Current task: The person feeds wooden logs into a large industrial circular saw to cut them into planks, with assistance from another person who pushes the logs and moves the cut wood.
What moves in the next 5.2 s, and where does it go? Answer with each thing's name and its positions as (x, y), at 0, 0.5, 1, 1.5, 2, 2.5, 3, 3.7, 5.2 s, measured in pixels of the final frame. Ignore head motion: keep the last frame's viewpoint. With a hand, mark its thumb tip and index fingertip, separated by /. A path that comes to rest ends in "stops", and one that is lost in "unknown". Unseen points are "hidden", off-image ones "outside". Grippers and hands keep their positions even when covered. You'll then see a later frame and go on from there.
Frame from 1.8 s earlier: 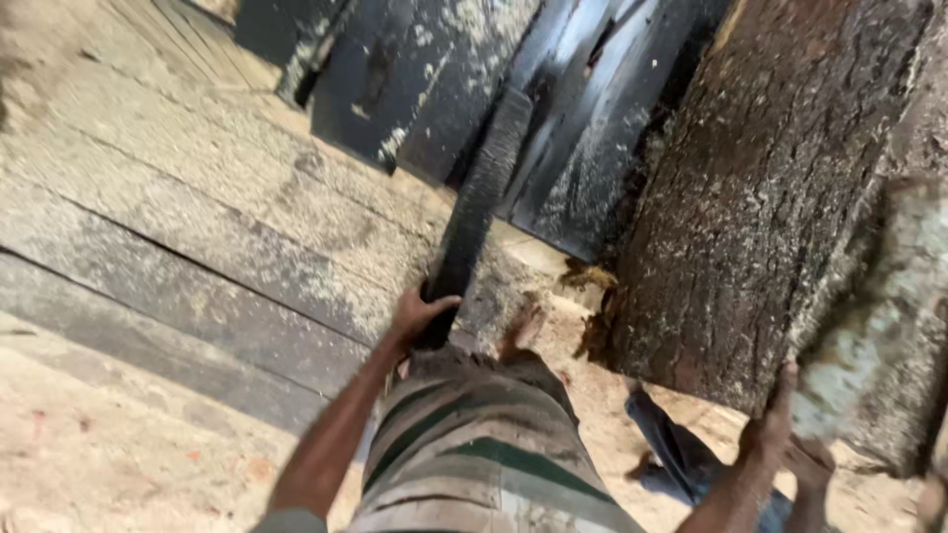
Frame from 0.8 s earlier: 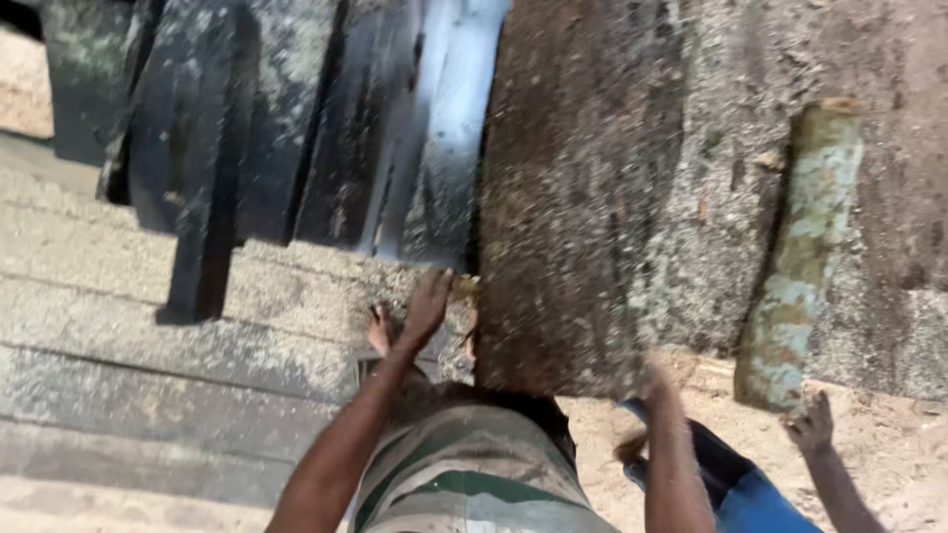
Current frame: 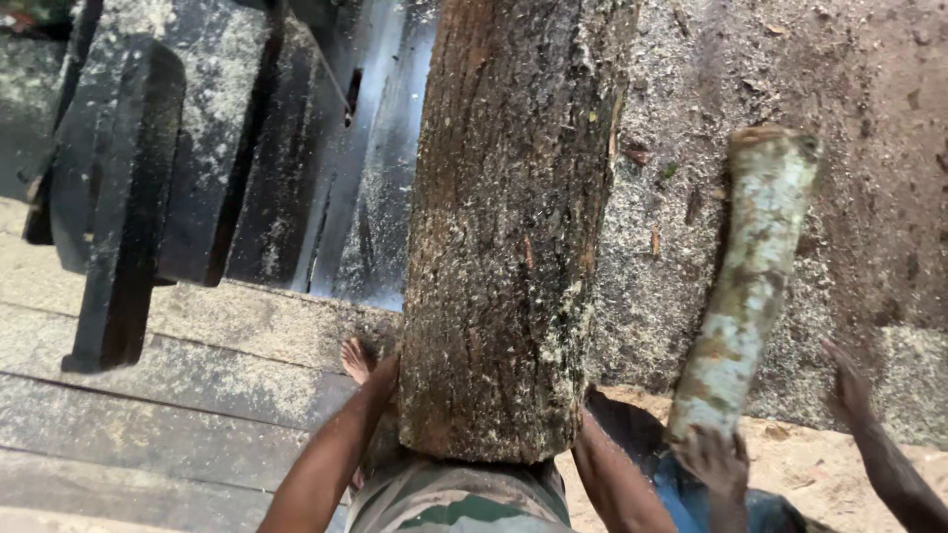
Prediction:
large dark-barked log: (511, 222) (511, 226) (471, 202) (501, 221) (481, 188) (451, 240) (404, 291) (385, 279) (385, 226)
left hand: (430, 335)/(444, 357) (430, 316)/(444, 339) (376, 298)/(393, 322) (372, 289)/(393, 310) (348, 274)/(374, 298) (314, 313)/(342, 335) (283, 391)/(314, 409) (273, 382)/(309, 399) (277, 361)/(318, 374)
right hand: (557, 354)/(550, 366) (561, 341)/(557, 351) (585, 337)/(582, 344) (590, 325)/(588, 333) (601, 356)/(603, 358) (596, 369)/(598, 368) (611, 391)/(615, 387) (728, 352)/(738, 337) (673, 361)/(663, 340)

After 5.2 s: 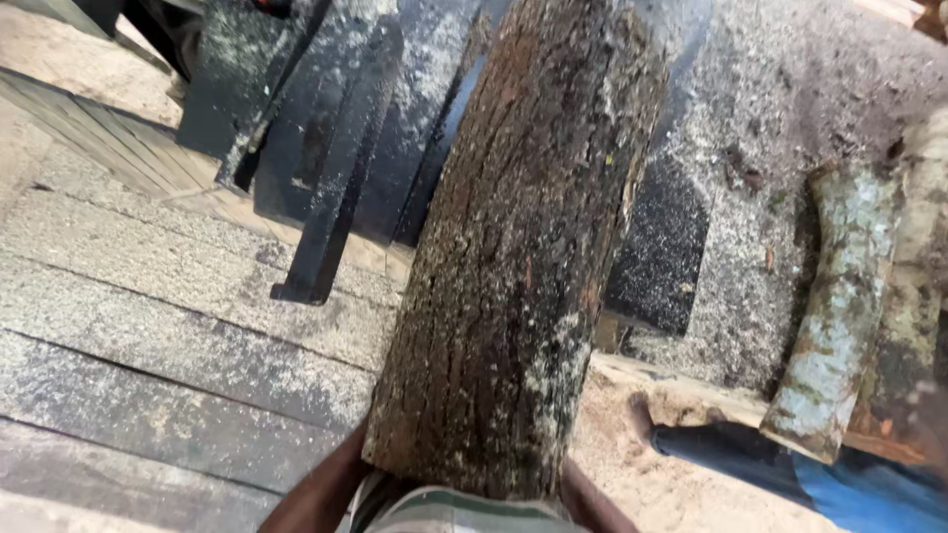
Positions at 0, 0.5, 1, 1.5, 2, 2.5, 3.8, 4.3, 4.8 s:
large dark-barked log: (515, 244) (515, 240) (521, 238) (531, 220) (525, 170) (529, 137) (514, 143) (513, 119) (523, 86)
left hand: (408, 367)/(436, 383) (415, 347)/(443, 363) (417, 342)/(446, 359) (430, 315)/(463, 329) (408, 287)/(446, 300) (391, 264)/(435, 278) (415, 227)/(420, 216) (403, 217)/(422, 214) (421, 166)/(435, 158)
right hand: (791, 383)/(773, 365) (655, 376)/(627, 360) (549, 347)/(515, 341) (580, 366)/(541, 368) (575, 322)/(536, 326) (599, 291)/(559, 289) (577, 258)/(591, 233) (582, 266)/(576, 269) (596, 215)/(598, 198)

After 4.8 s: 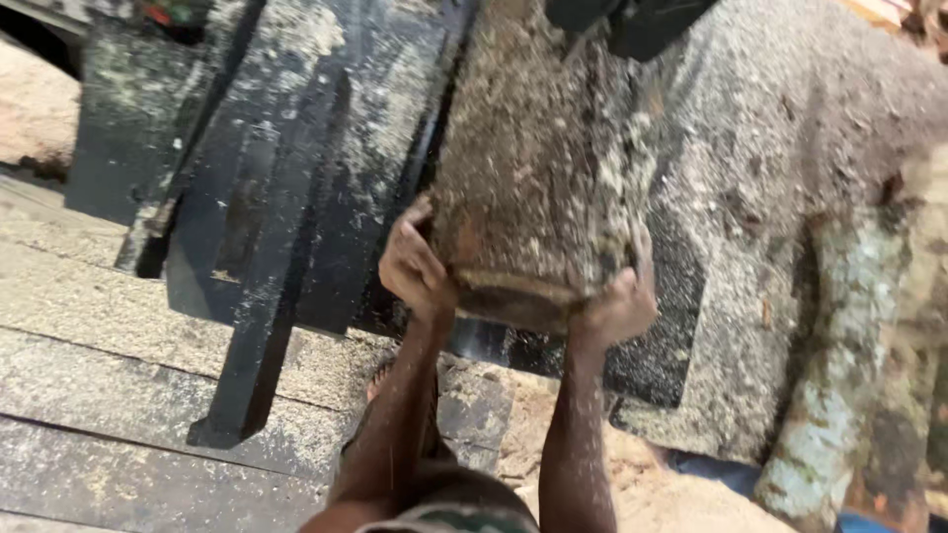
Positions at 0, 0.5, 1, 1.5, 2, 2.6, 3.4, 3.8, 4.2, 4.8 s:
large dark-barked log: (545, 148) (548, 139) (556, 108) (565, 69) (583, 30) (748, 100) (748, 100) (722, 293) (716, 488) (659, 462)
left hand: (400, 225)/(420, 206) (408, 141)/(423, 125) (440, 63)/(448, 42) (479, 15)/outside outside (342, 511)/(335, 503) (338, 511)/(330, 514) (344, 501)/(330, 489) (493, 487)/(481, 466) (513, 465)/(535, 472)
right hand: (631, 278)/(629, 245) (653, 184)/(664, 154) (670, 111)/(678, 87) (691, 63)/(709, 52) outside/(745, 4) (685, 163)/(709, 157) (648, 293)/(666, 270) (661, 299)/(724, 268) outside outside/(687, 522)

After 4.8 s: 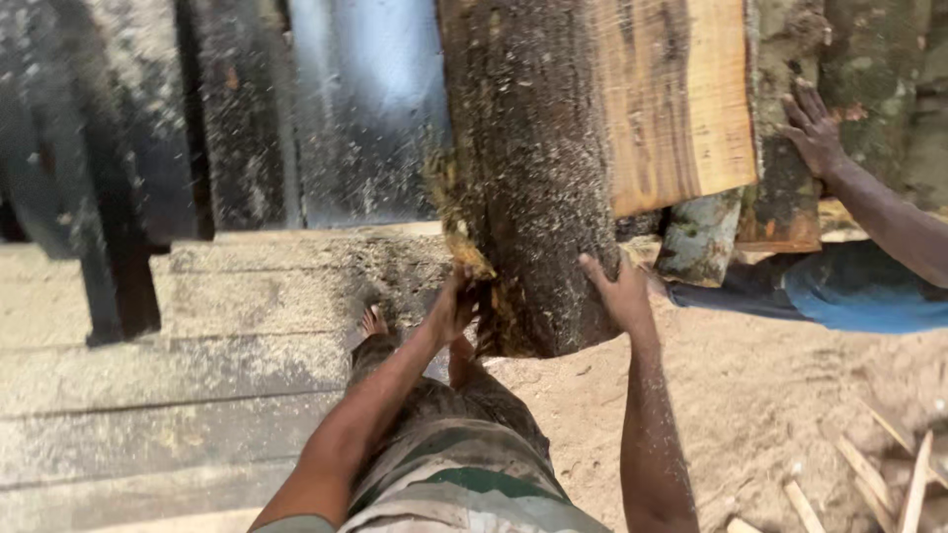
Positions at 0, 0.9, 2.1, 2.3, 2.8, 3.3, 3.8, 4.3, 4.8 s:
large dark-barked log: (530, 163) (376, 323) (357, 260) (348, 217) (332, 95) (329, 77) (323, 75) (316, 39) outside
left hand: (462, 265)/(491, 272) (362, 458)/(364, 482) (351, 428)/(352, 412) (353, 387)/(358, 372) (359, 265)/(297, 243) (342, 213)/(288, 197) (327, 263)/(304, 228) (304, 214)/(292, 176) (289, 191)/(271, 164)
right hand: (583, 258)/(615, 245) (468, 425)/(470, 419) (460, 351)/(470, 340) (449, 318)/(484, 298) (409, 223)/(469, 187) (376, 174)/(430, 133) (366, 196)/(405, 157) (361, 146)/(399, 107) (354, 12)/outside

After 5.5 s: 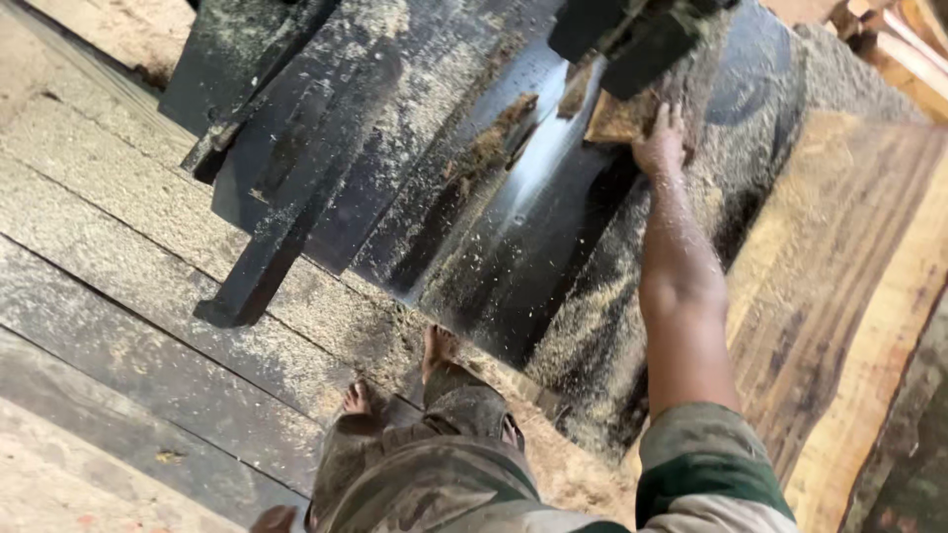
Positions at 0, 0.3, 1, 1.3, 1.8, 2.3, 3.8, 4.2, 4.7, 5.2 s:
black metal guide bar: (308, 185) (308, 185) (372, 198) (364, 236) (451, 282) (463, 233) stops
large dark-barked log: (652, 89) (664, 116) (629, 287) (602, 330) (626, 365) (595, 337) (442, 357) (494, 296) (559, 233) (559, 227)
left hand: (293, 497)/(285, 499) (287, 468)/(270, 469) (335, 351)/(293, 321) (342, 378)/(314, 345) (378, 426)/(357, 400) (466, 455)/(448, 428) (317, 486)/(322, 464) (373, 441)/(347, 397) (441, 345)/(461, 320) (459, 289)/(480, 268)
right hand: (635, 135)/(670, 98) (640, 169)/(678, 138) (577, 369)/(620, 364) (536, 437)/(577, 427) (427, 328)/(457, 313) (571, 408)/(581, 401) (461, 396)/(502, 388) (504, 352)/(545, 347) (570, 275)/(603, 268) (558, 284)/(583, 275)

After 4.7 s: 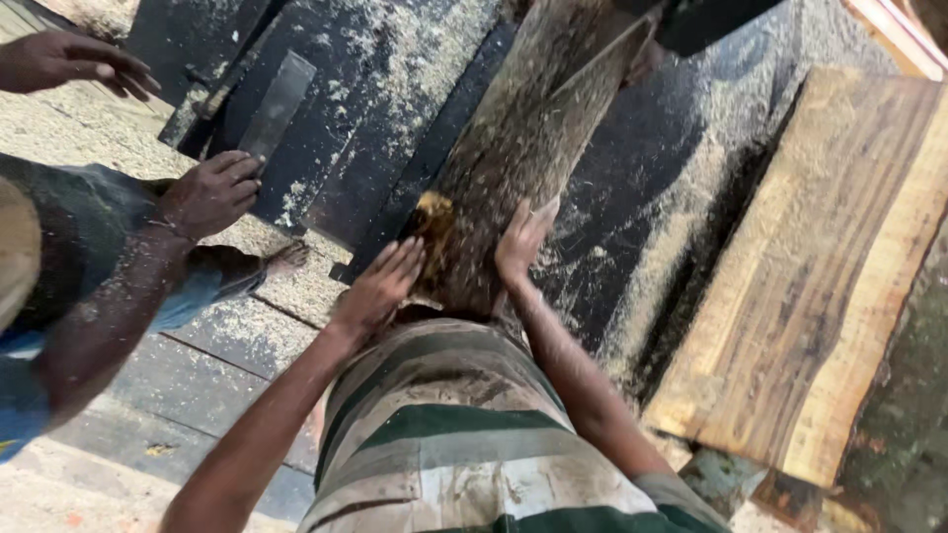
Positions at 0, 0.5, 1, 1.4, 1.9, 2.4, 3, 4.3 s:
large dark-barked log: (511, 155) (510, 150) (517, 110) (536, 88) (590, 87) (590, 87) (504, 310) (506, 179)
left hand: (399, 279)/(418, 251) (414, 223)/(435, 201) (436, 192)/(453, 162) (399, 320)/(415, 302) (304, 434)/(290, 418) (350, 414)/(336, 398) (405, 451)/(399, 429) (473, 269)/(467, 218)
right hand: (525, 206)/(556, 201) (514, 216)/(538, 208) (532, 177)/(552, 172) (580, 104)/(595, 108) (422, 245)/(463, 209) (501, 367)/(498, 368) (454, 381)/(501, 365) (467, 232)/(523, 218)

